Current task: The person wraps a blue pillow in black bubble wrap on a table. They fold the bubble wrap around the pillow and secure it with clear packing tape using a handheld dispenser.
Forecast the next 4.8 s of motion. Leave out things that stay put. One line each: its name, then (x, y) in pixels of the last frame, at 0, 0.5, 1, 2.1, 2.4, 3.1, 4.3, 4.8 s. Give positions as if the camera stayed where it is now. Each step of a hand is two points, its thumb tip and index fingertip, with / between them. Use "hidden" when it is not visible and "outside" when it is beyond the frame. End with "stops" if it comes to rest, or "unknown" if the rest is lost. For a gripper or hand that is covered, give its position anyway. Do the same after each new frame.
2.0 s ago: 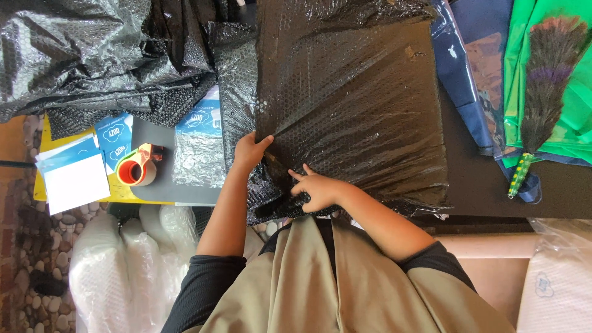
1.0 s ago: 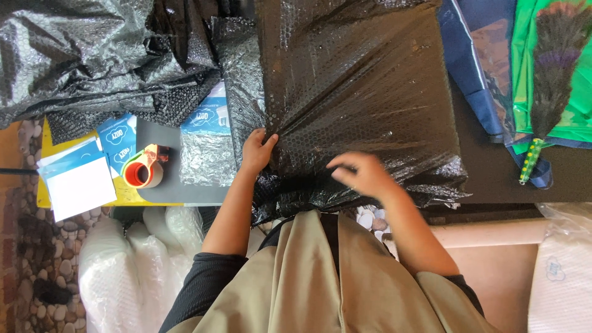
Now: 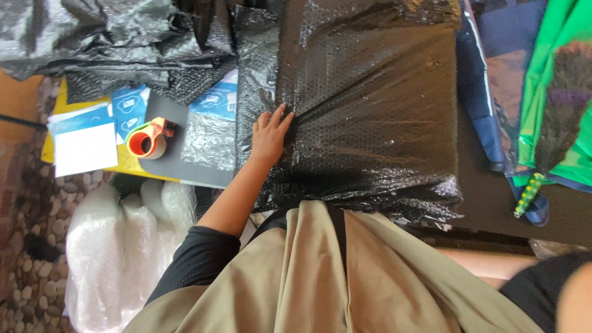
pillow wrapped in black bubble wrap: (361, 102) (356, 93) (363, 101) (361, 109) (358, 105) (360, 108) (362, 97) (357, 84)
left hand: (278, 136)/(290, 113) (277, 133)/(291, 112) (283, 131)/(285, 108) (280, 129)/(279, 106) (279, 130)/(278, 106) (281, 131)/(285, 104) (294, 119)/(286, 103) (294, 119)/(286, 103)

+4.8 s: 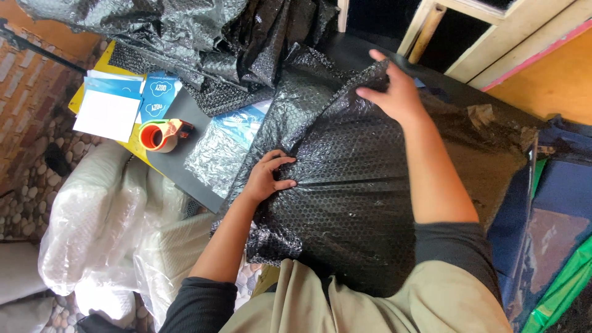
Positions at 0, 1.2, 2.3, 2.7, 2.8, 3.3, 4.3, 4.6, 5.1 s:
pillow wrapped in black bubble wrap: (370, 185) (351, 200) (352, 206) (336, 211) stops
orange handheld tape dispenser: (162, 135) (162, 135) (180, 143) (241, 209) (236, 219) (238, 224) (244, 213) (241, 213) (246, 231)
left hand: (295, 183)/(295, 161) (281, 178)/(286, 156) (188, 168)/(172, 139) (233, 233)/(236, 187) (235, 237)/(237, 188) (241, 247)/(242, 196) (251, 224)/(240, 223) (249, 218)/(236, 223) (236, 260)/(228, 240)
right hand: (364, 91)/(370, 57) (263, 223)/(290, 179) (261, 223)/(289, 180) (261, 206)/(272, 196) (252, 211)/(271, 201) (249, 215)/(254, 208) (265, 206)/(267, 211) (252, 217)/(262, 219) (272, 233)/(277, 241)

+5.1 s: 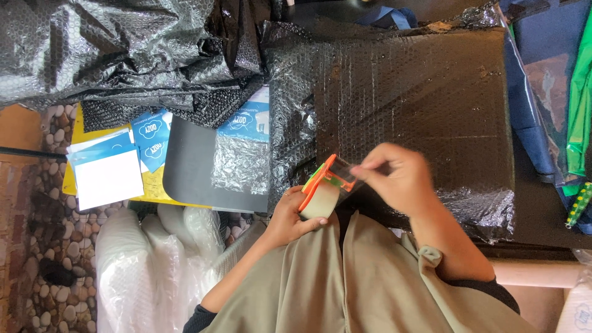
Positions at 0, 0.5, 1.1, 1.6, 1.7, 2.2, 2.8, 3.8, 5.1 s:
orange handheld tape dispenser: (324, 189) (318, 199) (297, 200) (201, 174) (203, 177) stops
strip of clear tape: hidden (350, 166) (326, 175) (356, 106) (359, 94) (355, 97) (332, 105) (313, 118) (306, 117)
left hand: (327, 221)/(306, 212) (304, 219)/(295, 221) (281, 225)/(280, 216) (222, 178)/(209, 190) (226, 183)/(208, 190) (313, 159)/(311, 131) (327, 134)/(317, 136) (315, 140)/(311, 144) (318, 141)/(313, 145)
right hand: (358, 165)/(368, 167) (350, 153)/(359, 155) (323, 169)/(333, 171) (356, 105)/(363, 108) (357, 94)/(362, 99) (354, 99)/(354, 105) (339, 99)/(342, 105) (314, 118)/(322, 118) (310, 119)/(309, 118)

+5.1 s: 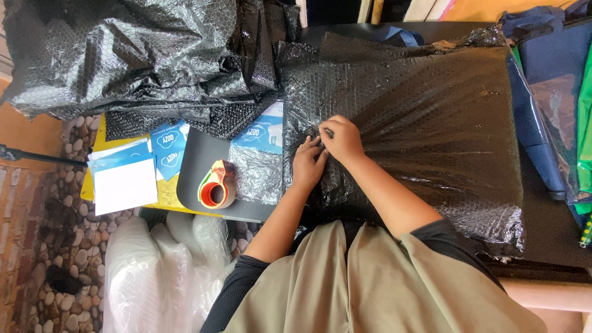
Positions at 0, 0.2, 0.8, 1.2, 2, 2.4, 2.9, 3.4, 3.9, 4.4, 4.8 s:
pillow wrapped in black bubble wrap: (401, 144) (401, 145) (400, 144) (401, 143) (402, 142) (403, 143) (401, 132) (397, 133) (401, 128) (401, 126) (404, 129)
orange handheld tape dispenser: (217, 187) (217, 187) (217, 187) (217, 187) (217, 187) (217, 187) (217, 187) (217, 187) (218, 188) (218, 183) (264, 197)
strip of clear tape: (318, 127) (317, 128) (314, 127) (317, 130) (325, 115) (330, 106) stops
left hand: (328, 152)/(323, 155) (327, 152)/(323, 156) (326, 152)/(321, 158) (325, 152)/(312, 151) (324, 155)/(311, 130) (303, 192)/(277, 163) (304, 176)/(280, 156) (290, 197)/(277, 198) (230, 201)/(201, 192) (233, 197)/(198, 182) (271, 219)/(251, 198)
right hand: (321, 130)/(320, 130) (326, 130)/(325, 128) (315, 134)/(316, 133) (314, 140)/(315, 138) (312, 152)/(327, 123) (457, 132)/(472, 115) (502, 177)/(512, 176) (483, 197)/(527, 175) (461, 196)/(485, 185) (339, 199)/(336, 182) (351, 199)/(350, 189)

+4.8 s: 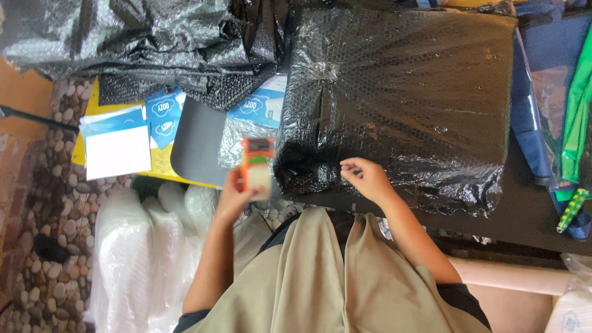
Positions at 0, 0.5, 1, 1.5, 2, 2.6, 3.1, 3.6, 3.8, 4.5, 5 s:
orange handheld tape dispenser: (257, 168) (353, 187) (354, 184) (342, 177) (348, 182) (358, 193) (352, 201) (313, 210) (287, 219) (180, 263) (187, 252)
strip of clear tape: hidden hidden hidden hidden hidden (411, 173) (393, 180) (342, 196) (302, 195) (190, 193) (187, 191)
left hand: (263, 188)/(244, 168) (360, 222)/(337, 171) (365, 209)/(343, 169) (341, 194)/(330, 202) (352, 210)/(334, 205) (346, 211)/(333, 211) (341, 216)/(325, 215) (307, 231)/(294, 237) (276, 248)/(270, 252) (167, 285)/(176, 294) (170, 271)/(177, 282)
right hand: (343, 172)/(343, 163) (374, 171)/(389, 155) (379, 166)/(387, 171) (369, 168)/(378, 170) (385, 171)/(393, 173) (425, 160)/(435, 163) (399, 167)/(409, 171) (329, 190)/(340, 192) (306, 193)/(312, 193) (188, 177)/(189, 173) (188, 177)/(197, 164)

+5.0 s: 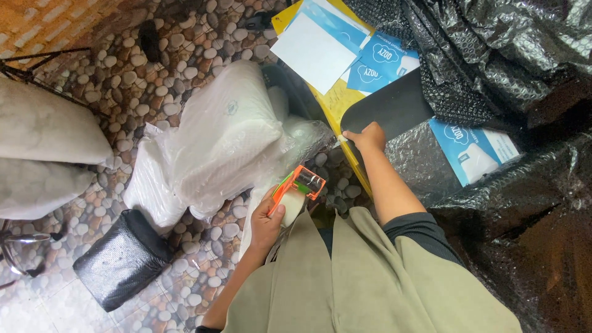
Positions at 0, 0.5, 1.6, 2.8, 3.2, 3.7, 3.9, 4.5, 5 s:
orange handheld tape dispenser: (295, 194) (329, 202) (341, 225) (367, 230) (376, 219) (390, 227) (387, 231) (372, 232) (335, 229)
strip of clear tape: hidden hidden hidden (409, 218) (423, 220) (449, 208) (429, 203) (393, 216) (357, 194)
left hand: (284, 205)/(278, 215) (325, 216)/(319, 224) (342, 231)/(329, 242) (362, 245)/(357, 238) (371, 238)/(361, 243) (380, 234)/(361, 242) (378, 240)/(359, 247) (366, 251)/(351, 253) (330, 259)/(319, 257)
right hand: (346, 135)/(362, 133) (350, 187)/(355, 171) (358, 221)/(367, 216) (416, 207)/(430, 209) (430, 213)/(445, 214) (461, 194)/(474, 198) (439, 189)/(451, 191) (388, 203)/(392, 207) (363, 182)/(368, 184)

